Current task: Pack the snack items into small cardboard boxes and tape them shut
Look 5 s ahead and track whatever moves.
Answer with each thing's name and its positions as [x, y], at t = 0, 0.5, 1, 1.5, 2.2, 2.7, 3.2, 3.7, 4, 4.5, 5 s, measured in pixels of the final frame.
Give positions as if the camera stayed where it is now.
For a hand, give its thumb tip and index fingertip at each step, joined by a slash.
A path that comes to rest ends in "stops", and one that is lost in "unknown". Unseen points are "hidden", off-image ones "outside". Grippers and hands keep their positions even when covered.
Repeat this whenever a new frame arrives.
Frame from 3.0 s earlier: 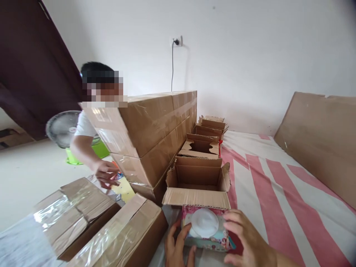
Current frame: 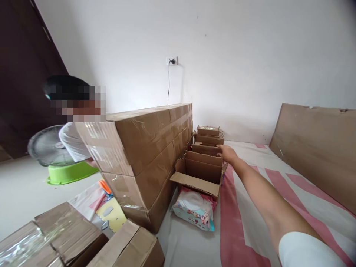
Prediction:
small cardboard snack box: [129, 249] [129, 249] [129, 249] [129, 249] outside outside outside outside outside outside outside

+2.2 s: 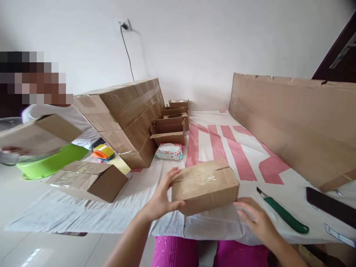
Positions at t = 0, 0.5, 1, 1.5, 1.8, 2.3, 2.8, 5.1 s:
small cardboard snack box: [205, 186] [226, 192] [218, 195] [225, 192] [224, 192] [230, 203] [228, 193] hidden
green utility knife: [284, 213] [270, 184] [199, 178] [243, 184] [268, 187] hidden hidden [268, 207]
left hand: [185, 202]/[180, 173] [193, 204]/[191, 187] [193, 205]/[191, 188] [192, 204]/[191, 188] [193, 202]/[188, 183] [190, 206]/[192, 203] [182, 203]/[185, 195] unknown
right hand: [241, 212]/[235, 207] [271, 190]/[268, 180] [209, 179]/[197, 174] [244, 184]/[235, 179] [266, 190]/[257, 179] [257, 197]/[253, 191] [242, 205]/[248, 183] [344, 222]/[344, 224]

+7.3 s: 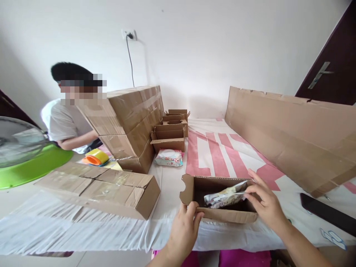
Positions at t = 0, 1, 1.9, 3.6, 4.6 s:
small cardboard snack box: [220, 199] [182, 170] [182, 170] [177, 150] [176, 149]
bunch of Super Meal snack packets: [227, 195] [229, 210] hidden [207, 178] [164, 163]
left hand: [196, 211]/[198, 209] [207, 211]/[197, 188] [209, 198]/[209, 185] [175, 162]/[174, 163] [184, 178]/[183, 167]
right hand: [247, 193]/[247, 196] [242, 216]/[240, 204] unknown

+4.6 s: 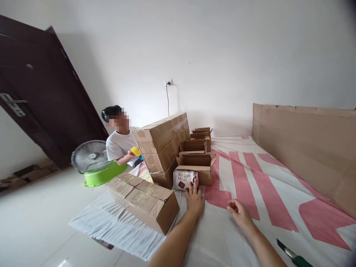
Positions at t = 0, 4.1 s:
small taped cardboard box: [153, 205] [222, 213]
left hand: [203, 199]/[202, 187] [146, 234]/[133, 223]
right hand: [228, 206]/[228, 205] [253, 197]/[242, 196]

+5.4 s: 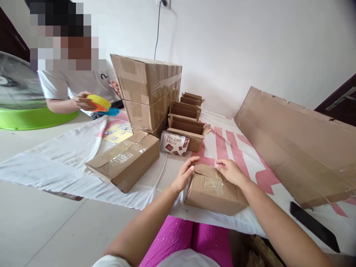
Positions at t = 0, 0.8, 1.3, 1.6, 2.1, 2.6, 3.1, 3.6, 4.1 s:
green utility knife: [263, 212] [263, 212] [263, 212] [263, 212] [263, 212] [263, 212] [263, 212] [263, 212] [262, 198]
small taped cardboard box: [216, 191] [217, 194] [221, 198] [221, 197] [222, 199] [222, 199] [223, 200] [223, 198] [222, 195]
left hand: [193, 166]/[198, 159] [200, 182]/[206, 169] [203, 182]/[207, 171] [204, 183]/[207, 171] [203, 183]/[207, 171] [205, 183]/[208, 171] [205, 184]/[208, 172] [205, 183]/[207, 170] [205, 178]/[207, 170]
right hand: [217, 165]/[215, 165] [222, 177]/[222, 182] [223, 179]/[221, 174] [225, 179]/[218, 182] [231, 187]/[226, 192] [227, 183]/[220, 174] [227, 184]/[222, 190] [246, 174]/[245, 169] [262, 202]/[262, 195]

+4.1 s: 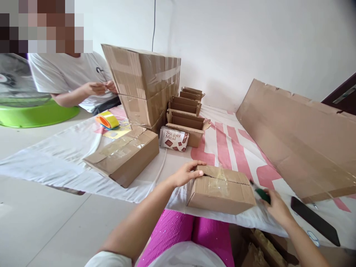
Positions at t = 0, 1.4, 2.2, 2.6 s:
green utility knife: [261, 194] [261, 188] [269, 209] [269, 209]
right hand: [262, 197]/[262, 190] [266, 190]/[255, 185] [249, 173]/[242, 168] [228, 171]/[224, 178]

